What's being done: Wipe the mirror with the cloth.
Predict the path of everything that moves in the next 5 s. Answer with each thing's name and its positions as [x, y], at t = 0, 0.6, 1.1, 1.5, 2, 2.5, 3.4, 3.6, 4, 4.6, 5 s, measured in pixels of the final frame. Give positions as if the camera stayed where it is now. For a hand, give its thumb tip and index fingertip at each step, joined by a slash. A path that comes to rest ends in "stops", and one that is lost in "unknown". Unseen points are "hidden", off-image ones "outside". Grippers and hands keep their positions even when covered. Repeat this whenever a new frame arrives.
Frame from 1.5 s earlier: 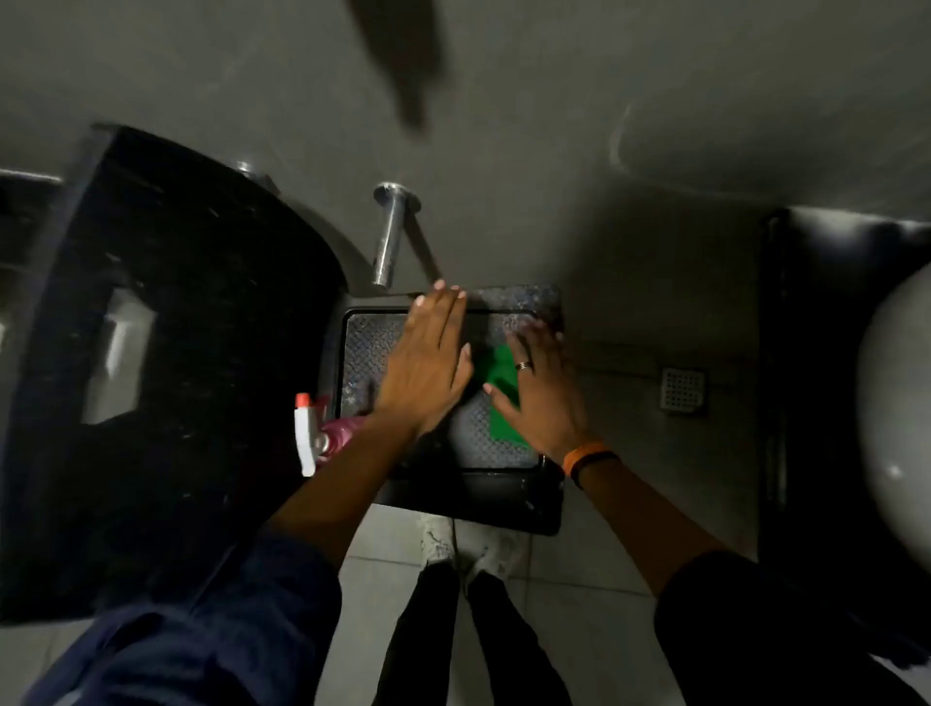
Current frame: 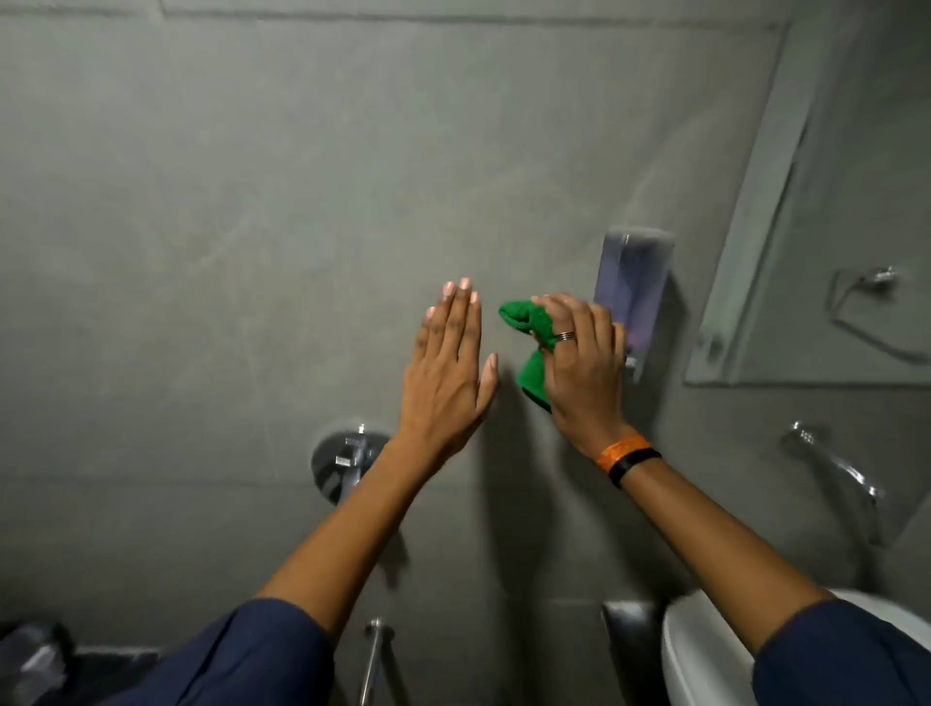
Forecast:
green cloth: [538, 349] outside outside outside outside outside outside outside [879, 368] [751, 347] [789, 231]
left hand: [490, 343]/[469, 285] [667, 15]/outside [748, 10]/outside outside outside outside [743, 115]/[758, 31] [743, 121]/[754, 38] [744, 123]/[754, 42] [740, 126]/[750, 49] [723, 130]/[734, 51]
right hand: [557, 326]/[547, 285] outside outside outside outside outside outside outside [897, 350]/outside [744, 325]/[792, 312] [785, 179]/[853, 161]

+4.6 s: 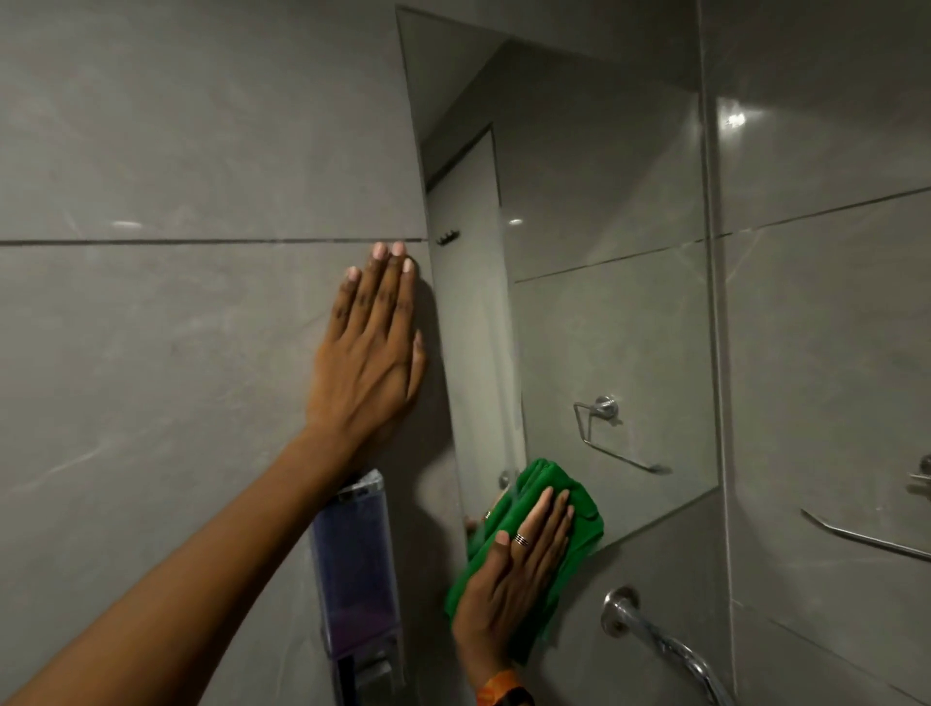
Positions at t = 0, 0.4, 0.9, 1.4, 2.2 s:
green cloth: [527, 550] [508, 419] [485, 229] [433, 102] outside
left hand: [416, 328]/[398, 256] [400, 334]/[381, 258] [375, 275]/[351, 198] [268, 242]/[229, 154] outside
right hand: [510, 527]/[549, 491] [483, 369]/[535, 343] [443, 159]/[506, 145] [410, 29]/outside outside/[142, 665]

